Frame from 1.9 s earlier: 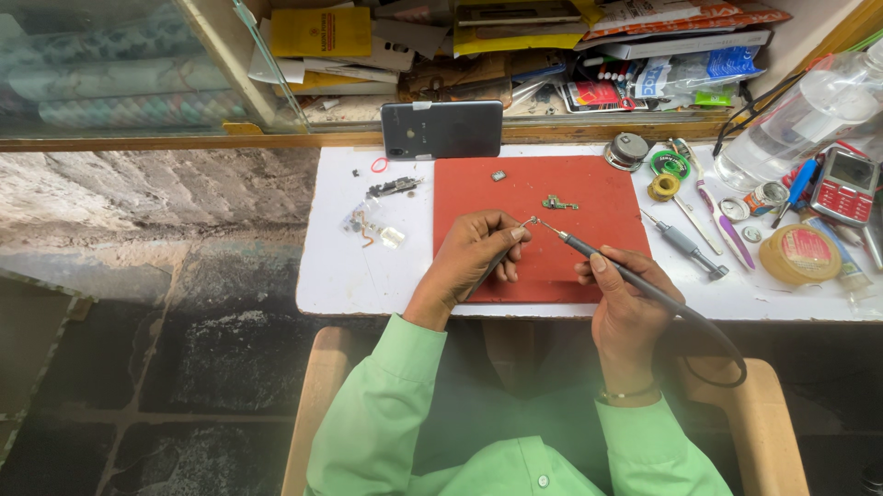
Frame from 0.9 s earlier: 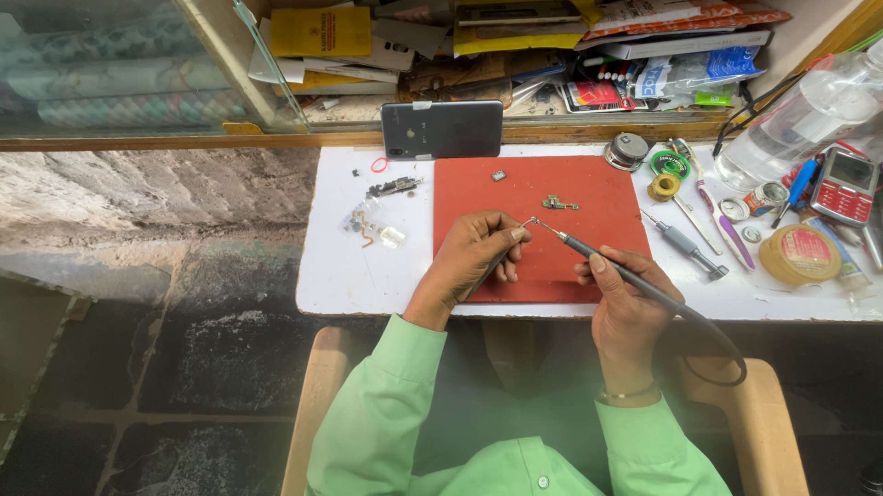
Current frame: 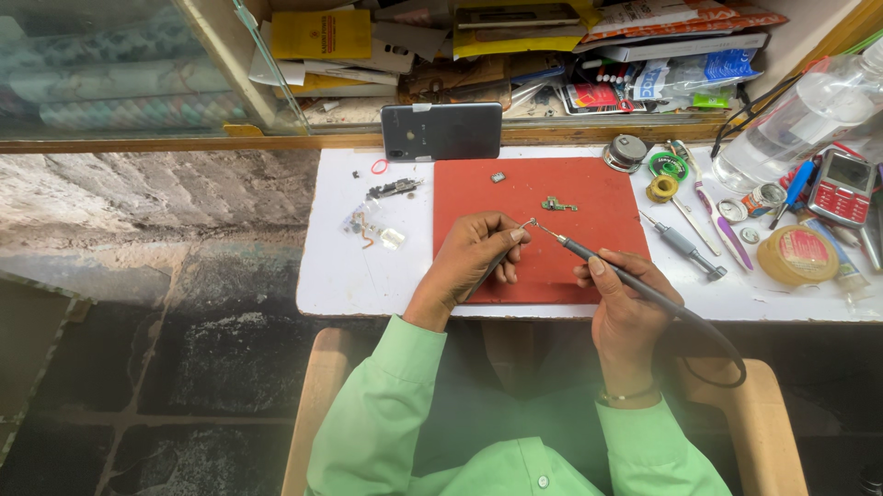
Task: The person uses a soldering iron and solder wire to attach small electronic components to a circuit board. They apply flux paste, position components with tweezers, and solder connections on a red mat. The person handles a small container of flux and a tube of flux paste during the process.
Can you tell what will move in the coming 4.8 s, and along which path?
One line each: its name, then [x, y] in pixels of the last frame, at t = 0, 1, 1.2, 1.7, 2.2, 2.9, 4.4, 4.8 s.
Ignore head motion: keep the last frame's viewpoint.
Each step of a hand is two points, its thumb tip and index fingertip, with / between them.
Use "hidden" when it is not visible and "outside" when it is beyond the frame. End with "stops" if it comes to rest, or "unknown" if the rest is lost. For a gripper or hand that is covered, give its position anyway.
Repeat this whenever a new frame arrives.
soldering iron: [622, 274] [621, 274] [619, 274] [619, 274] [619, 276] [618, 276] [661, 233] [661, 233]
metal tweezers: [498, 258] [496, 261] [497, 261] [495, 261] [493, 263] [493, 262] [488, 275] [488, 275]
right hand: [600, 262]/[605, 254] [598, 260]/[605, 252] [596, 259]/[603, 251] [594, 261]/[601, 252] [596, 261]/[601, 253] [595, 261]/[600, 253] [653, 224]/[622, 231] [667, 252]/[670, 246]

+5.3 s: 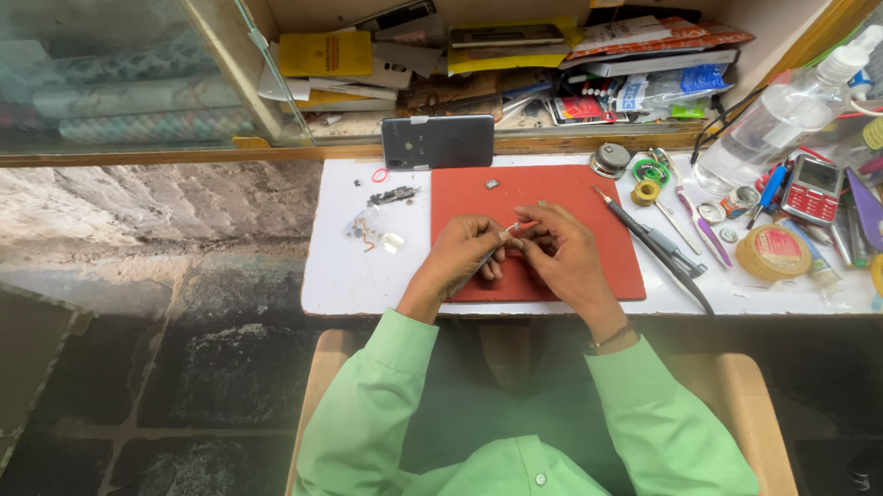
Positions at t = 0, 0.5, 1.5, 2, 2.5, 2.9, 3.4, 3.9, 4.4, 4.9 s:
metal tweezers: [488, 251] [506, 240] [429, 212] stops
tiny silver connector: [517, 225] [511, 236] hidden hidden [566, 230] [560, 234] stops
small green circuit board: [544, 209] [544, 209] [544, 209] [548, 212] [535, 228] [524, 237] [523, 233] [523, 233] [523, 236] [511, 243]
left hand: [504, 231]/[507, 246] [506, 238]/[504, 252] [492, 195]/[492, 186] [539, 215]/[535, 205] [532, 228]/[531, 224] [514, 230]/[517, 223] [513, 227]/[518, 222] [519, 239]/[520, 226] [525, 238]/[528, 231] [507, 231]/[528, 223]
right hand: [522, 242]/[516, 213] [516, 241]/[511, 229] [493, 243]/[499, 237] [592, 238]/[597, 232] [570, 233]/[574, 221] [559, 240]/[563, 227] [565, 239]/[568, 223] [577, 235]/[577, 225] [561, 245]/[567, 227] [515, 251]/[519, 243]

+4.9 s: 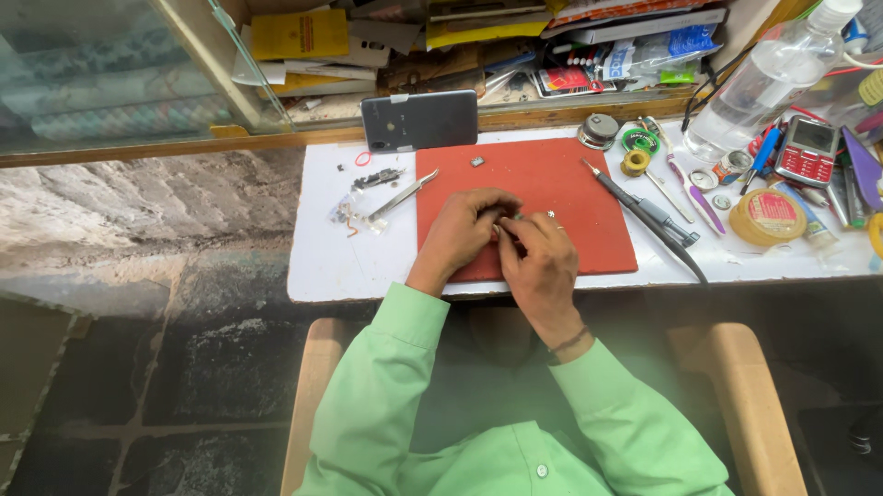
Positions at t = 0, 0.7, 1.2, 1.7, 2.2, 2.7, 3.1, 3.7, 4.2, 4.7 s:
small white paste jar: [731, 165] [731, 165] [733, 166] [643, 169] [489, 190] [478, 180] stops
left hand: [493, 213]/[514, 204] [457, 192]/[474, 183] [440, 191]/[455, 182] [500, 211]/[490, 182] [499, 209]/[491, 176] [492, 196]/[479, 166] [494, 197]/[481, 167] [491, 190]/[476, 161] stops
right hand: [501, 233]/[505, 224] [575, 226]/[578, 218] [711, 177]/[729, 159] [644, 178]/[668, 152] [564, 204]/[573, 192] [797, 189]/[805, 182] [673, 174]/[671, 157] [703, 183]/[700, 167] [694, 187]/[690, 169] [669, 205]/[674, 194]

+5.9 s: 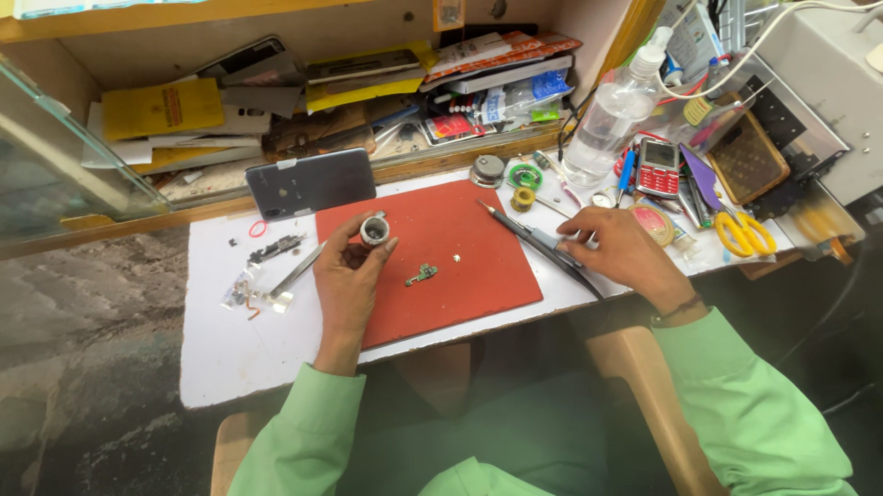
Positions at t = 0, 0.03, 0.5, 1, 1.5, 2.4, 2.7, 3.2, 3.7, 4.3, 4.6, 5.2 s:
soldering iron: [527, 237] [527, 237] [527, 237] [527, 237] [527, 237] [625, 179] [522, 241] [515, 246] stops
small white paste jar: [374, 231] [375, 231] [374, 232] [370, 231] [371, 230] [349, 226] [355, 226] [359, 226] [267, 242] [24, 310] [311, 254] [362, 259]
left hand: [391, 242]/[373, 214] [391, 243]/[373, 215] [391, 243]/[373, 215] [389, 243]/[371, 214] [388, 243]/[370, 215] [369, 234]/[349, 211] [375, 234]/[359, 213] [378, 237]/[362, 212] [287, 241]/[260, 224] [37, 305]/[14, 298] [334, 255]/[327, 243] [382, 267]/[363, 246]
right hand: [571, 247]/[570, 232] [590, 233]/[588, 216] unknown

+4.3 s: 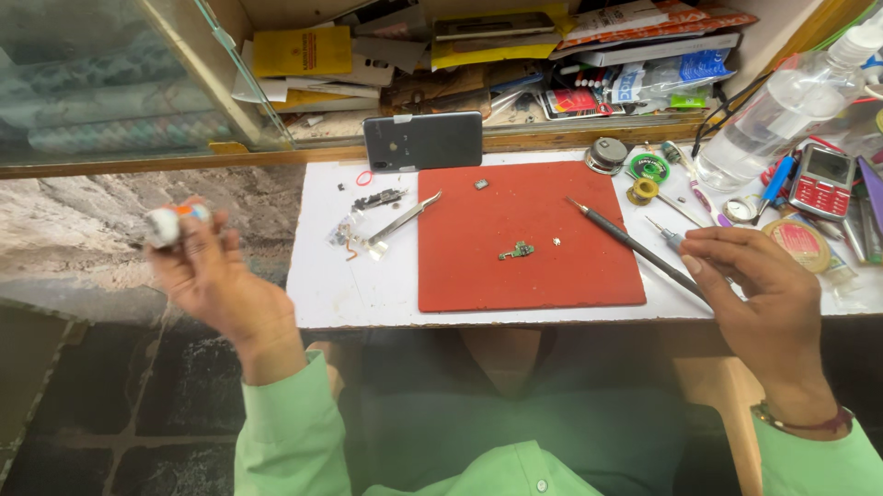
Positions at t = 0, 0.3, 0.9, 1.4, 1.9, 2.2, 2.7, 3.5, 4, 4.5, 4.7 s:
small white paste jar: [177, 223] [411, 211] [458, 224] [460, 226] [462, 227] [465, 227] [471, 232] [486, 246] [492, 250] stops
round metal speaker magnet: [606, 156] [606, 156] [599, 149] [670, 111] [609, 148] [599, 156] stops
thin metal needle: hidden hidden hidden hidden hidden hidden hidden [538, 259] [513, 247] [514, 253] [514, 255]
left hand: [186, 221]/[170, 212] [433, 216]/[426, 203] [477, 235]/[461, 211] [479, 237]/[463, 212] [481, 239]/[465, 212] [482, 239]/[467, 212] [488, 245]/[473, 214] [493, 260]/[489, 221] [494, 264]/[496, 226] [485, 266]/[499, 235] [488, 265]/[498, 234]
right hand: [690, 261]/[690, 240] [681, 201]/[684, 179] [586, 154]/[604, 135] [704, 95]/[671, 93] [593, 160]/[602, 137] [594, 150]/[606, 128] [618, 168]/[620, 159] [551, 269]/[553, 257] [523, 254]/[522, 246] [520, 266]/[516, 255] [530, 263]/[527, 253]

